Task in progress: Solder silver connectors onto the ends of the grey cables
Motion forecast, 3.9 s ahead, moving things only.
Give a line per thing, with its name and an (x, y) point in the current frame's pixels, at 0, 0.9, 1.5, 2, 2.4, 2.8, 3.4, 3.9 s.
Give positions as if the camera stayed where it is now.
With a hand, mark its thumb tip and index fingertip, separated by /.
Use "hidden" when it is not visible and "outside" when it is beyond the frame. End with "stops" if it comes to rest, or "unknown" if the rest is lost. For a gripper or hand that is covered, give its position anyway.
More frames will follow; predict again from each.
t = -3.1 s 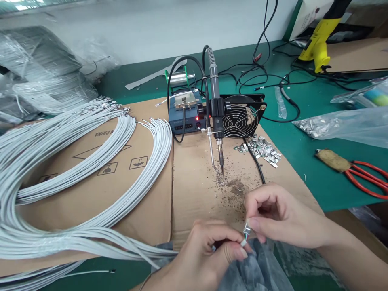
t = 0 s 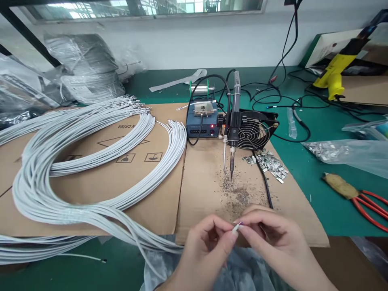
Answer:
grey cable: (235, 230) (237, 237) (240, 239) (234, 228) (237, 227) (233, 220) (229, 219) (231, 224)
left hand: (240, 229)/(235, 240) (239, 234)/(237, 254) (239, 235)/(241, 252) (235, 229)/(235, 239) (233, 230)/(235, 241) (227, 225)/(232, 230) (230, 219)/(229, 229) (231, 226)/(231, 235)
right hand: (240, 224)/(237, 232) (243, 229)/(234, 235) (245, 234)/(237, 239) (238, 227)/(233, 228) (239, 225)/(241, 232) (238, 218)/(232, 221) (235, 214)/(234, 223) (233, 220)/(242, 233)

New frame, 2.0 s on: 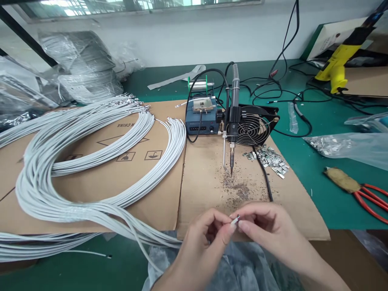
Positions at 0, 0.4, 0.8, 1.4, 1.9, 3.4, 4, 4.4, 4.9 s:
grey cable: (234, 222) (236, 222) (233, 215) (229, 214) (231, 219) (232, 223) (233, 218) (232, 212) (234, 215)
left hand: (234, 223)/(235, 233) (233, 225)/(235, 235) (227, 220)/(232, 224) (230, 214)/(229, 223) (231, 221)/(231, 230) (234, 219)/(237, 233) (232, 220)/(231, 229) (233, 215)/(229, 223) (233, 217)/(232, 224)
right hand: (238, 222)/(232, 223) (239, 220)/(241, 227) (238, 213)/(232, 216) (234, 208)/(234, 218) (233, 215)/(241, 227) (237, 217)/(241, 226) (235, 216)/(235, 219) (232, 210)/(239, 219) (238, 216)/(241, 225)

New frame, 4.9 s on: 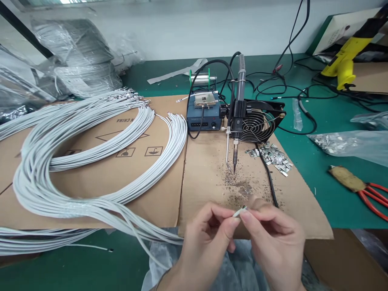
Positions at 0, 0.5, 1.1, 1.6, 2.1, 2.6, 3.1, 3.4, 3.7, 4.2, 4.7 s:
grey cable: (238, 213) (240, 216) (242, 220) (237, 222) (240, 227) (243, 227) (241, 216) (240, 217) (240, 213) (240, 214) (225, 213)
left hand: (237, 216)/(235, 223) (242, 214)/(239, 224) (241, 217)/(240, 232) (238, 219)/(241, 233) (240, 222)/(242, 242) (245, 223)/(243, 237) (243, 220)/(244, 220) (242, 219)/(242, 222) (245, 218)/(238, 222) (244, 217)/(238, 222) (232, 215)/(224, 222)
right hand: (242, 215)/(245, 224) (253, 212)/(253, 210) (244, 214)/(251, 225) (269, 201)/(273, 220) (250, 211)/(250, 216) (274, 196)/(279, 207) (243, 214)/(242, 214) (244, 212)/(246, 218) (243, 209)/(251, 221) (242, 211)/(249, 220) (288, 195)/(294, 204)

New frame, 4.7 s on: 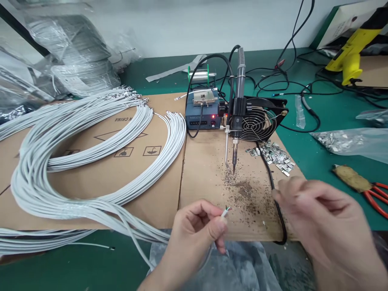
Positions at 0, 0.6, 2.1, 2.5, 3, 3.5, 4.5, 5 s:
grey cable: (223, 216) (237, 219) (224, 258) (223, 258) (222, 258) (219, 252) (205, 227) (206, 219)
left hand: (229, 218)/(222, 225) (242, 225)/(236, 226) (241, 218)/(228, 223) (240, 218)/(229, 222) (241, 220)/(231, 223) (233, 214)/(222, 221) (228, 179)/(225, 178) (229, 178)/(230, 178)
right hand: (289, 198)/(296, 207) (239, 215)/(246, 226) (259, 196)/(265, 208) (233, 212)/(234, 213) (244, 211)/(246, 216) (295, 182)/(298, 179) (236, 178)/(237, 179) (232, 172)/(233, 173)

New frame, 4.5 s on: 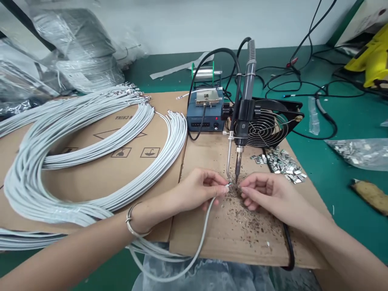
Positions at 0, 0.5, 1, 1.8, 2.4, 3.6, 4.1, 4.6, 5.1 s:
grey cable: (201, 246) (202, 236) stops
left hand: (230, 190)/(227, 189) (231, 190)/(232, 190) (232, 191)/(233, 193) (232, 190)/(232, 192) (234, 190)/(234, 194) (233, 190)/(232, 195) stops

